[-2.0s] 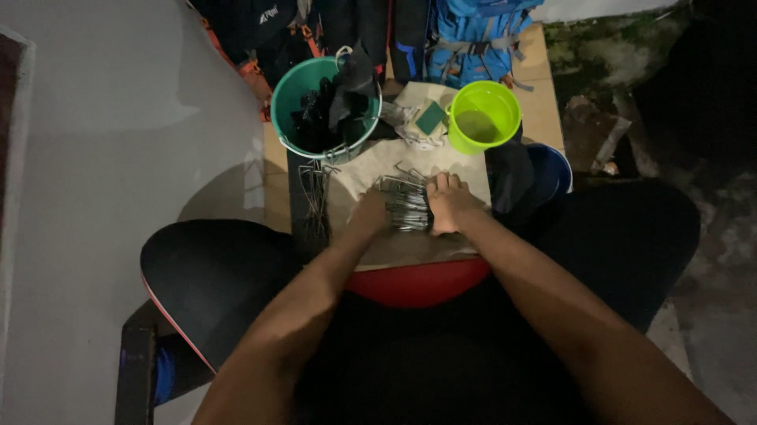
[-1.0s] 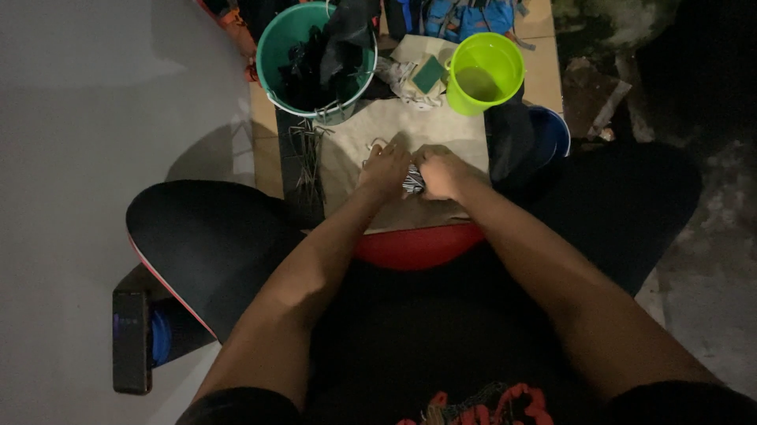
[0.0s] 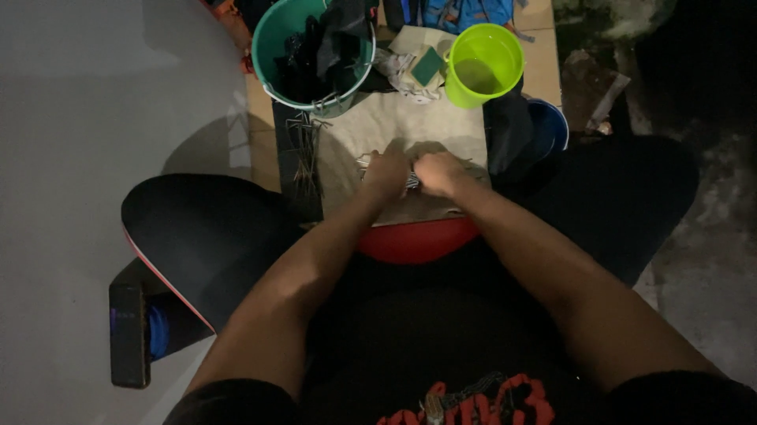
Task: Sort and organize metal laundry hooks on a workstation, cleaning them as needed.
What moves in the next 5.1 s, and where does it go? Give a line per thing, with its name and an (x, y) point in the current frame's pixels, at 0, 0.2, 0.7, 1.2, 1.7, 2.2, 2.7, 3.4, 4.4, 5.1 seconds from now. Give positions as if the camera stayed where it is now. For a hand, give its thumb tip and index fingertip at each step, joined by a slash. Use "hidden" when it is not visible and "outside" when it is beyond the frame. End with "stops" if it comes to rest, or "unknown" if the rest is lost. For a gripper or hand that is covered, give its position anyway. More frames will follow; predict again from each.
large bundle of metal hooks: (412, 179) (413, 181) (411, 185) (411, 184) (409, 185) (406, 186) (405, 185) (423, 141) (424, 136) (419, 134)
left hand: (402, 189)/(399, 167) (401, 185)/(399, 168) (400, 192)/(399, 180) (404, 183)/(405, 173) (401, 183)/(404, 169) (404, 188)/(405, 165) (404, 181)/(404, 160) (436, 146)/(433, 117) (420, 146)/(426, 113) (427, 153)/(417, 114)
right hand: (423, 188)/(427, 182) (423, 187)/(427, 181) (420, 191)/(426, 184) (418, 189)/(424, 179) (418, 193)/(421, 184) (411, 192)/(413, 181) (415, 190)/(419, 182) (424, 143)/(419, 144) (419, 137)/(410, 126) (413, 144)/(411, 129)

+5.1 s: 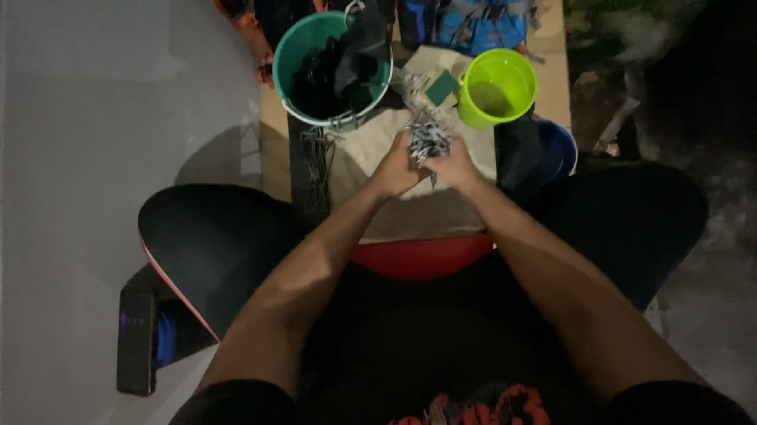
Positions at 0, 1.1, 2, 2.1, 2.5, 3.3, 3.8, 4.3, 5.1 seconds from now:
large bundle of metal hooks: (428, 143) (410, 188) (403, 186) (404, 186) (412, 197) stops
small bunch of metal hooks: hidden hidden hidden hidden hidden hidden (322, 99) (370, 124) (423, 126)
left hand: (435, 162)/(427, 124) (414, 203)/(396, 159) (397, 183)/(394, 160) (395, 182)/(392, 162) (344, 103)/(352, 89) (355, 118)/(347, 115) (309, 101)/(317, 96) (368, 134)/(372, 119) (413, 133)/(407, 101)
right hand: (421, 153)/(420, 138) (411, 201)/(418, 178) (415, 192)/(407, 166) (414, 187)/(418, 184) (417, 176)/(424, 155) (431, 176)/(432, 162) (434, 175)/(434, 165) (405, 155)/(414, 91) (421, 140)/(440, 148)

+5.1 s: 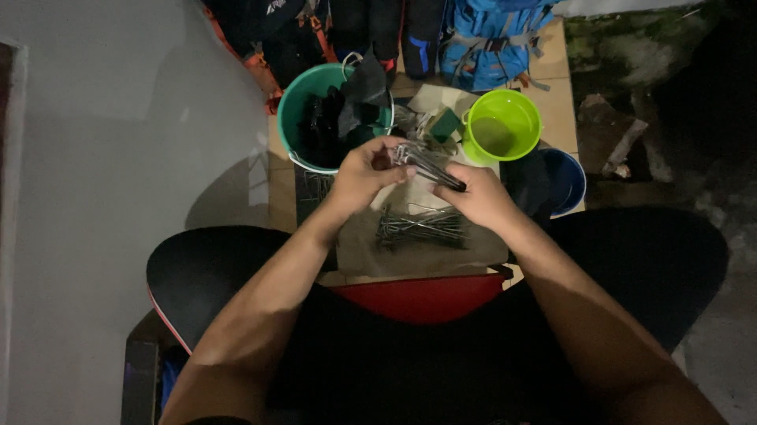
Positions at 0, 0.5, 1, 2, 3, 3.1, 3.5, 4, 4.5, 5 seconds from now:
small bunch of metal hooks: (428, 166) (435, 171) (429, 175) (425, 220) (419, 215) (419, 215) (419, 215) (419, 215) (419, 215) hidden
black fabric pouch: (365, 94) (365, 94) (365, 94) (365, 94) (361, 98) (359, 100) (363, 102) (365, 106) (364, 112) (364, 112)
left hand: (418, 175)/(411, 143) (401, 154)/(396, 128) (400, 156)/(397, 131) (373, 150)/(382, 145) (364, 145)/(367, 143) (367, 141)/(365, 138) (359, 159)/(372, 144) (354, 162)/(355, 172) (365, 161)/(363, 156) (401, 180)/(401, 173)
right hand: (427, 181)/(445, 189) (452, 175)/(438, 177) (449, 176)/(428, 179) (433, 229)/(438, 230) (435, 225)/(439, 221) (438, 228)/(438, 218) (439, 225)/(436, 212) (437, 223)/(435, 210) (436, 221)/(436, 209) (427, 200)/(444, 135)

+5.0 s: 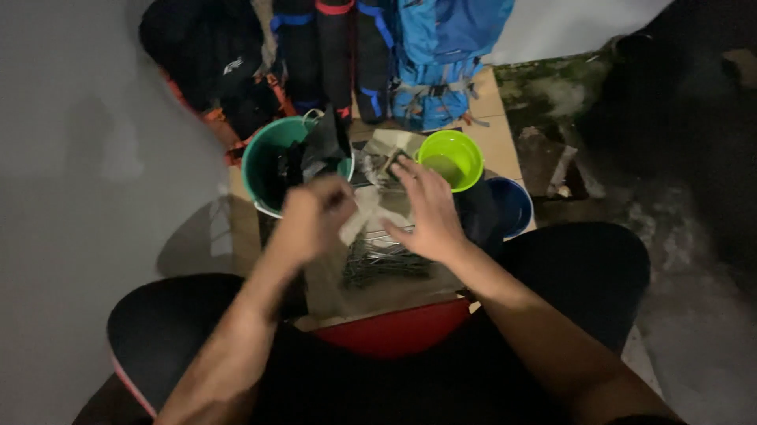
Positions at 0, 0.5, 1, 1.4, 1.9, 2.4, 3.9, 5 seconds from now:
large bundle of metal hooks: (387, 262) (387, 262) (387, 262) (387, 262) (379, 251) (383, 243) (374, 234) (375, 235)
few thin metal hooks: (350, 202) (382, 204) (369, 216) (379, 244) hidden hidden hidden hidden
black fabric pouch: (325, 145) (325, 145) (325, 145) (325, 145) (325, 145) (325, 145) (317, 114) (291, 95)
left hand: (357, 203)/(357, 197) (363, 195)/(354, 197) (346, 204)/(343, 202) (347, 253)/(343, 256) (368, 253)/(368, 224) (366, 250)/(367, 216) (319, 156)/(333, 147) (277, 146)/(286, 141)
right hand: (383, 220)/(390, 162) (391, 216)/(395, 222) (407, 226)/(394, 223) (408, 248)/(406, 251) (393, 266)/(385, 229) (394, 256)/(392, 224) (375, 228)/(381, 213) (382, 223)/(387, 213)

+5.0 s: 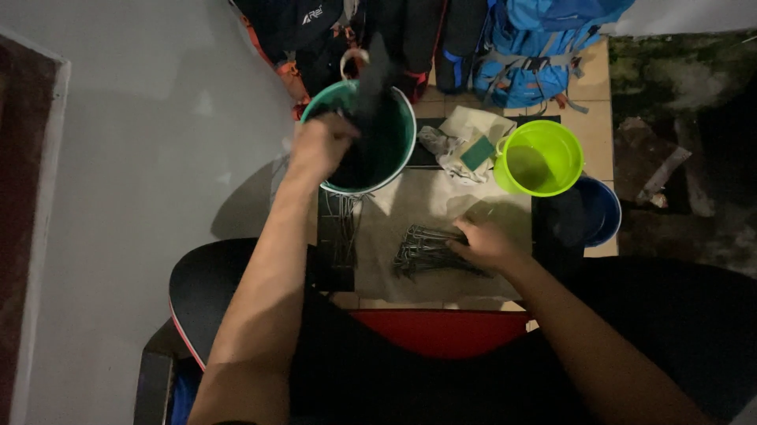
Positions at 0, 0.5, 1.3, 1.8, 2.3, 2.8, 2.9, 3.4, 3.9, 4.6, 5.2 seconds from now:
large bundle of metal hooks: (438, 251) (441, 248) (438, 248) (442, 247) (437, 236) (441, 233) (443, 233) (446, 244) stops
green and yellow sponge: (477, 153) (477, 153) (477, 153) (477, 153) (477, 153) (477, 153) (477, 153) (474, 135) (522, 134) (521, 146) (534, 141)
black fabric pouch: (371, 83) (380, 103) (386, 102) (399, 105) stops
left hand: (347, 141)/(358, 136) (360, 168)/(352, 167) (363, 124)/(360, 123) (409, 151)/(392, 156) (419, 241)/(425, 221) (427, 242)/(428, 218) (425, 238)/(425, 218) (427, 215)/(420, 201) (427, 221)/(422, 218) (436, 227)/(440, 219) (422, 220)/(424, 203)
right hand: (449, 241)/(454, 227) (447, 238)/(455, 227) (444, 250)/(454, 230) (462, 220)/(460, 216) (443, 252)/(444, 214) (449, 230)/(448, 216) (445, 246)/(448, 225) (468, 169)/(453, 143) (523, 130)/(532, 127) (516, 153)/(520, 141) (519, 156)/(517, 150)

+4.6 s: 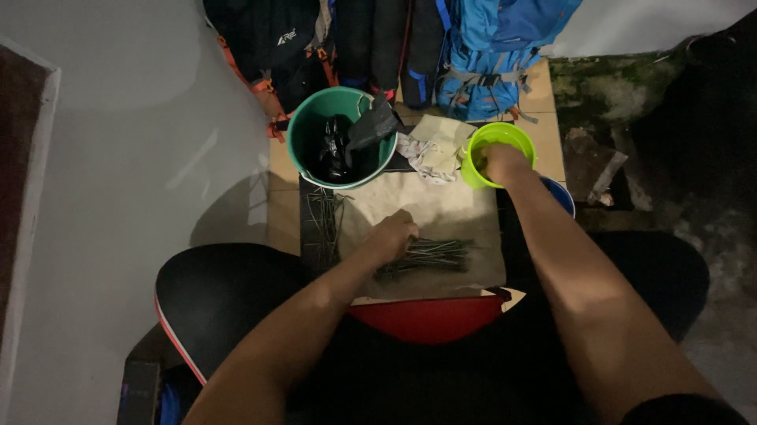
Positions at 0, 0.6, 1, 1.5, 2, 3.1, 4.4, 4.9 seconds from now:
green and yellow sponge: (484, 161) (494, 156) (502, 152) (503, 147) (506, 152) (510, 146) (459, 197) (489, 188)
single metal hook: hidden hidden hidden hidden hidden (418, 232) (434, 193) (447, 195)
left hand: (412, 240)/(415, 233) (398, 235)/(399, 218) (401, 240)/(401, 228) (398, 236)/(398, 225) (399, 232)/(395, 223) (407, 230)/(404, 224) (413, 185)/(416, 178) (413, 197)/(420, 188)
right hand: (480, 168)/(483, 157) (483, 171)/(480, 165) (498, 154)/(493, 133) (498, 139)/(495, 140) (508, 143)/(501, 144) (504, 146)/(507, 128) (461, 199)/(453, 204) (495, 190)/(482, 183)

